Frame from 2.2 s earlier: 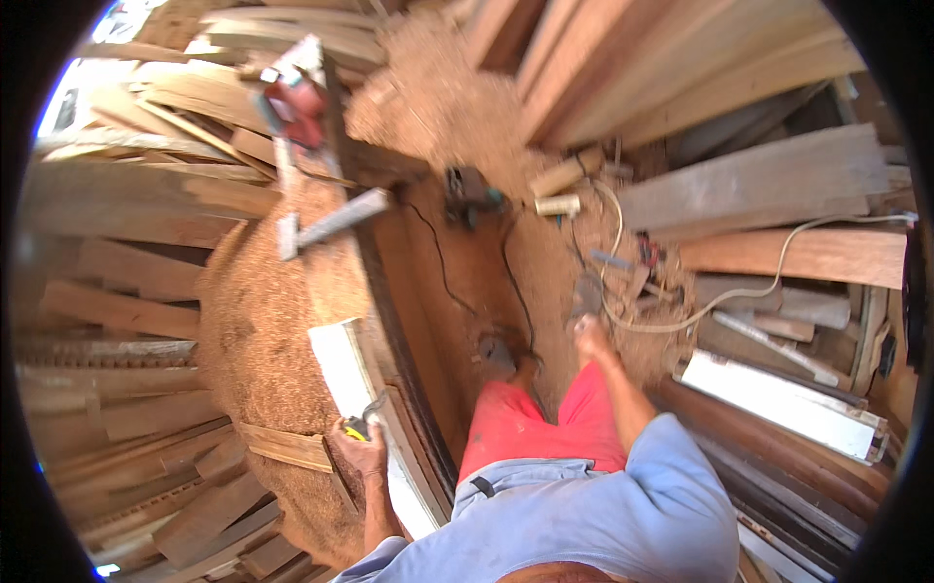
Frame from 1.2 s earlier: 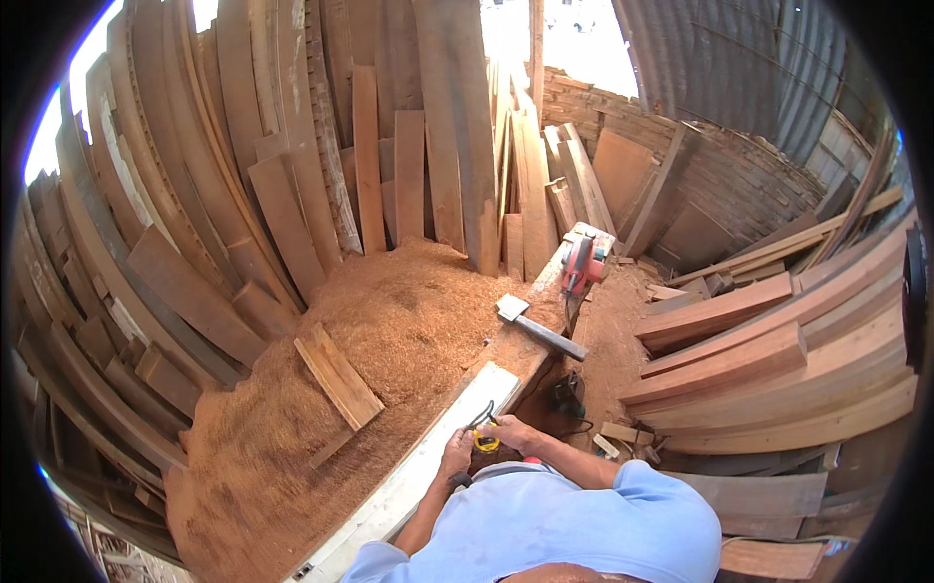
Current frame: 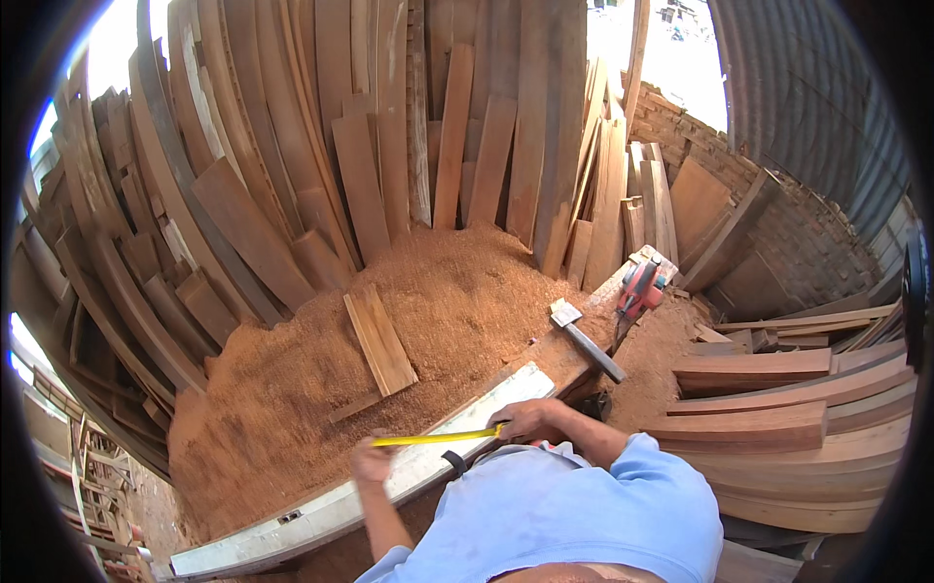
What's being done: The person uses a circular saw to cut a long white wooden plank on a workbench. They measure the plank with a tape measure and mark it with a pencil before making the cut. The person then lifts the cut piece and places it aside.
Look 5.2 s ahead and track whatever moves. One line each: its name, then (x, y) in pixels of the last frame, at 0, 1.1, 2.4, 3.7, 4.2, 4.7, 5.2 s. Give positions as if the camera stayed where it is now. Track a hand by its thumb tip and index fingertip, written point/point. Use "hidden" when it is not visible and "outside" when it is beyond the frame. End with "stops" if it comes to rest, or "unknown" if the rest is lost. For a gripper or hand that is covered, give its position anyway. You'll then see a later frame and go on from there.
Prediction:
yellow tape measure: (504, 429) (519, 430) (428, 469) (439, 474) (431, 480) (506, 399) (553, 363)
left hand: (368, 440)/(375, 438) (339, 500)/(345, 502) (327, 514)/(335, 511) (285, 541)/(288, 538) (297, 535)/(299, 533) (390, 488)/(354, 488) (427, 468)/(398, 463)
right hand: (503, 440)/(491, 432) (523, 434)/(514, 434) (426, 479)/(417, 473) (432, 480)/(428, 478) (423, 488)/(420, 484) (505, 412)/(504, 392) (558, 368)/(555, 352)

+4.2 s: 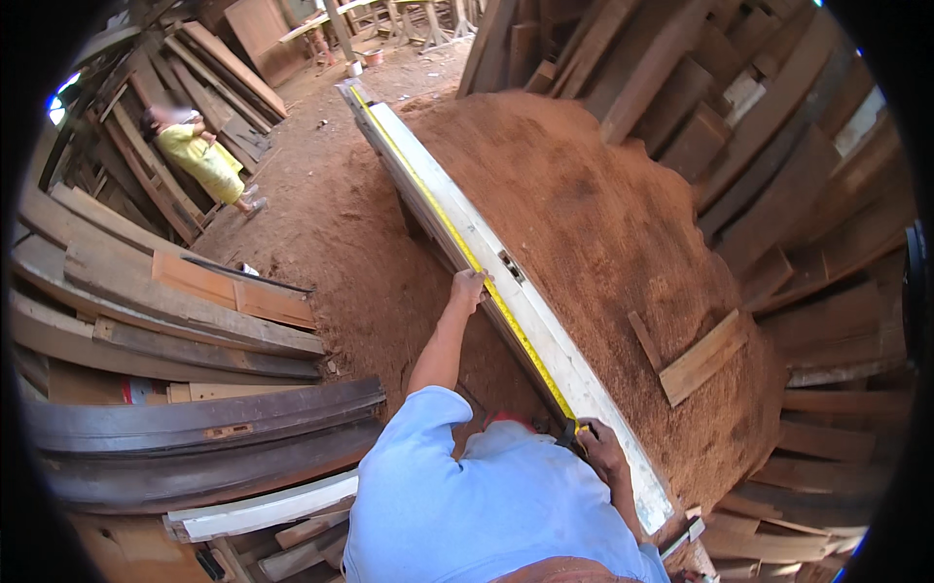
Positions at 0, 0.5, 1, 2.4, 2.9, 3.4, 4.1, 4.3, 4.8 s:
yellow tape measure: (578, 430) (645, 490) (661, 522) stops
dark pencil: (591, 431) hidden hidden (681, 523) (659, 525) (650, 525) stops
left hand: (484, 272)/(485, 273) (566, 386)/(566, 351) (584, 420)/(591, 391) unknown
right hand: (581, 435)/(579, 426) (636, 493)/(652, 487) (655, 526)/(668, 521) (688, 527)/(682, 523) (660, 519)/(658, 513) (648, 510)/(647, 511) stops

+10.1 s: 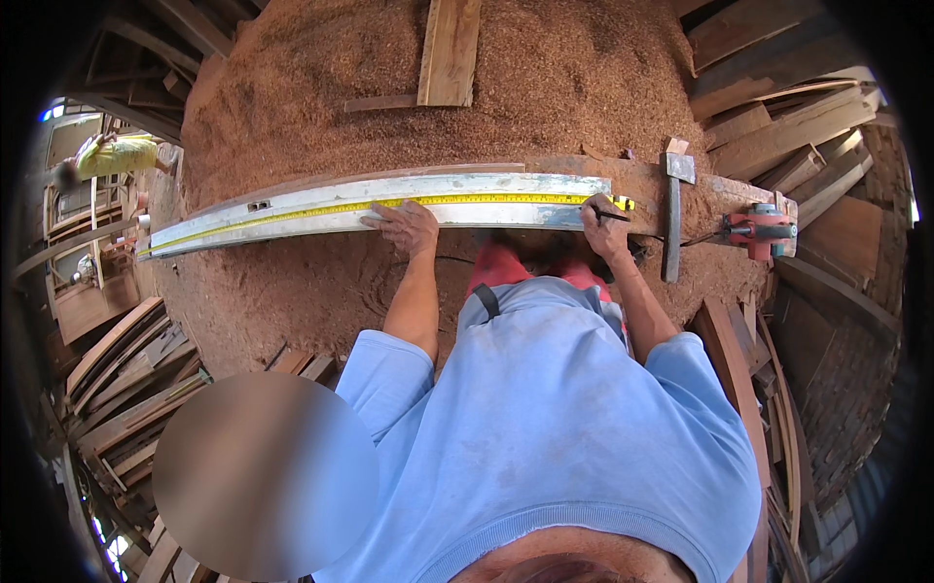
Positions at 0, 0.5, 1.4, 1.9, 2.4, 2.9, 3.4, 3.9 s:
yellow tape measure: (623, 203) (623, 203) (622, 202) (617, 231) (541, 273) (573, 241) (567, 256) (560, 259)
dark pencil: (611, 214) (610, 212) (630, 190) (597, 221) (552, 261) (590, 235) (587, 244) (577, 249)
left hand: (407, 202)/(370, 208) (408, 202)/(369, 208) (408, 200)/(369, 205) (369, 214)/(354, 227) (304, 249)/(309, 246) (352, 220)/(356, 212) (340, 230)/(343, 222) (344, 230)/(347, 222)
right hand: (587, 207)/(588, 207) (585, 208)/(588, 206) (620, 184)/(616, 185) (608, 228)/(611, 228) (539, 280)/(537, 275) (571, 250)/(569, 242) (565, 255)/(554, 244) (557, 256)/(548, 243)

